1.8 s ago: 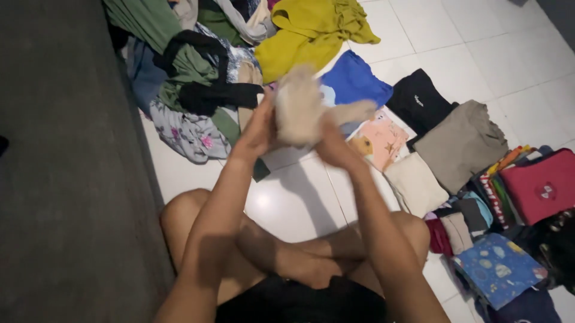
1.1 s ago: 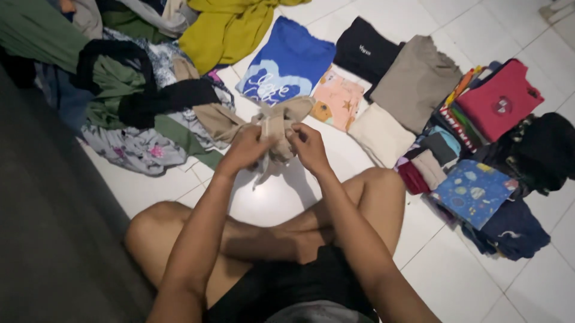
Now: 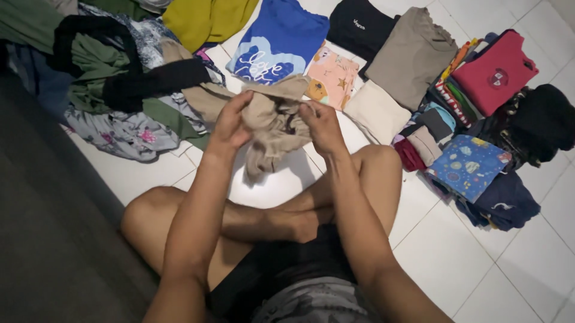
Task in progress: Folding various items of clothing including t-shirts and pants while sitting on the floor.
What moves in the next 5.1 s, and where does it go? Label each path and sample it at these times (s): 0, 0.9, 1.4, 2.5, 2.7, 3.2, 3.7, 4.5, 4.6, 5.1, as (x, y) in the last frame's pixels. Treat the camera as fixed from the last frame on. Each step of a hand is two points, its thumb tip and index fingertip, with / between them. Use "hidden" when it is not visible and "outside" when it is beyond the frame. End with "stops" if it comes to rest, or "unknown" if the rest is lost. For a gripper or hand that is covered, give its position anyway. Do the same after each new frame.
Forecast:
beige pants with black stripes: (270, 121) (283, 126) (295, 122) (274, 132) (269, 131) (270, 127) (269, 124) (263, 127) (264, 124) (255, 116)
left hand: (249, 92)/(263, 85) (263, 109)/(280, 100) (301, 125)/(301, 97) (277, 126)/(278, 112) (260, 113)/(268, 98) (267, 118)/(270, 97) (256, 108)/(261, 98) (250, 108)/(253, 99) (248, 105)/(255, 95) (249, 105)/(251, 89)
right hand: (300, 109)/(294, 107) (320, 110)/(305, 97) (312, 117)/(310, 102) (293, 116)/(289, 99) (282, 123)/(279, 106) (283, 101)/(281, 89) (280, 116)/(289, 105) (268, 120)/(265, 103) (269, 116)/(274, 102) (265, 99)/(270, 77)

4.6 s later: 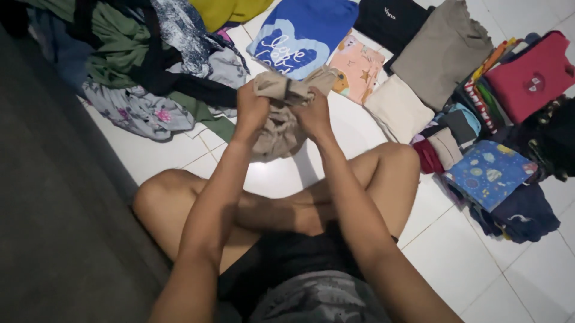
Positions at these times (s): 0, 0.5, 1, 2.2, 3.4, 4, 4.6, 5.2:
beige pants with black stripes: (283, 112) (275, 103) (285, 103) (278, 94) (294, 111) (289, 114) (274, 88) (279, 106)
left hand: (269, 90)/(278, 81) (271, 90)/(275, 74) (268, 93)/(265, 76) (271, 84)/(263, 66) (231, 71)/(232, 66) (274, 104)/(271, 79) (274, 79)/(270, 64) (241, 101)/(250, 66)
right hand: (289, 104)/(295, 90) (287, 86)/(295, 63) (286, 101)/(290, 81) (283, 103)/(293, 86) (328, 98)/(319, 92) (306, 101)/(302, 88) (294, 105)/(304, 88) (331, 57)/(308, 63)

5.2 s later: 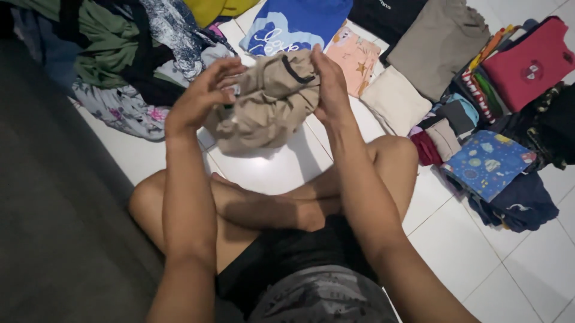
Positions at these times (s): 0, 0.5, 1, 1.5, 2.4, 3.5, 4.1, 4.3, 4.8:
beige pants with black stripes: (270, 100) (271, 115) (271, 112) (263, 113) (269, 112) (264, 103) (264, 109) (265, 102) (259, 103)
left hand: (230, 97)/(238, 62) (262, 96)/(272, 79) (255, 87)/(268, 74) (260, 90)/(263, 71) (261, 95)/(265, 82) (262, 92)/(269, 75) (247, 88)/(252, 77) (262, 95)/(266, 70) (250, 81)/(233, 66)
right hand: (318, 47)/(296, 55) (294, 95)/(296, 85) (303, 94)/(288, 83) (275, 105)/(279, 85) (283, 98)/(284, 86) (288, 78)/(290, 63) (278, 91)/(283, 77) (283, 74)/(285, 62) (266, 99)/(263, 74)

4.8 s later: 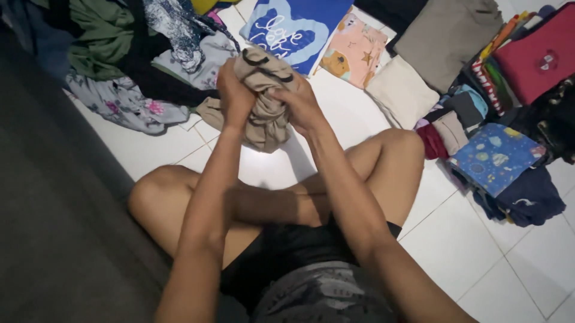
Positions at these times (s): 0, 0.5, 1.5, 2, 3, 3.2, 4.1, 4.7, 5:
beige pants with black stripes: (265, 97) (259, 93) (339, 111) (312, 125) (325, 156) (308, 156) (276, 156) (274, 144) (272, 145)
bunch of floral, green and black clothes: (141, 66) (141, 66) (141, 66) (141, 66) (141, 66) (141, 66) (141, 66) (133, 55) (126, 74)
left hand: (255, 74)/(239, 58) (254, 86)/(258, 65) (340, 97)/(347, 84) (320, 119)/(311, 99) (327, 137)/(343, 129) (307, 125)/(319, 122) (270, 146)/(257, 149) (255, 145)/(254, 143) (256, 143)/(255, 144)
right hand: (272, 93)/(269, 66) (269, 78)/(268, 56) (353, 109)/(354, 98) (318, 114)/(320, 105) (342, 141)/(332, 119) (337, 121)/(345, 111) (295, 100)/(296, 88) (178, 14)/outside unknown

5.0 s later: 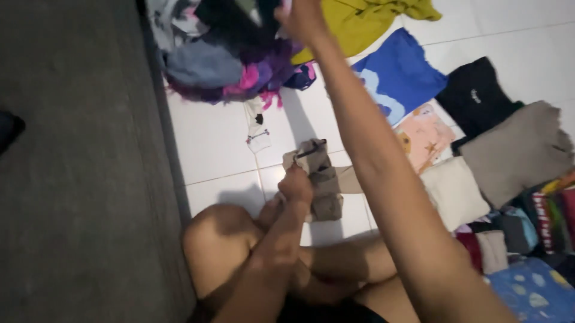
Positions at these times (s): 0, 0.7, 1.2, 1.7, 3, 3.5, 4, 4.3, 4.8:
beige pants with black stripes: (316, 178) (331, 178) (335, 170) (347, 237) (388, 208) (405, 160) (385, 152) (417, 192) (443, 221)
bunch of floral, green and black clothes: (239, 84) outside stops
left hand: (302, 171)/(300, 170) (333, 174)/(330, 166) (316, 166)/(321, 144) (383, 218)/(395, 193) (362, 161)/(379, 151) (364, 115)/(363, 96) (366, 104)/(362, 97) (417, 125)/(414, 95) (457, 140)/(445, 134)

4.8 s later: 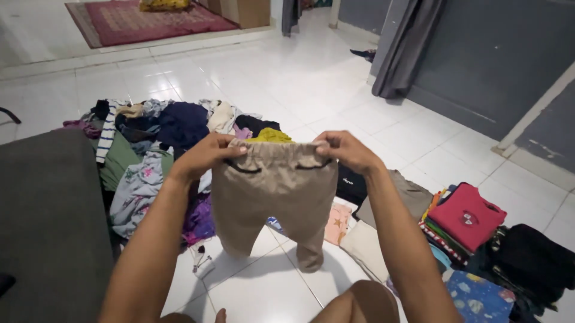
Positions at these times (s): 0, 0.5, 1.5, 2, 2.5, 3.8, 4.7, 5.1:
beige pants with black stripes: (274, 193) (293, 183) (289, 185) (302, 177) (247, 183) (247, 259) (251, 263) (235, 269)
left hand: (244, 151)/(246, 155) (277, 145)/(263, 141) (291, 107)/(283, 122) unknown
right hand: (316, 149)/(313, 148) (307, 126)/(309, 126) (286, 142)/(306, 125) (309, 227)/(299, 232) (341, 226)/(316, 211) (322, 235)/(319, 241) (317, 234)/(323, 232) (261, 273)/(264, 254)

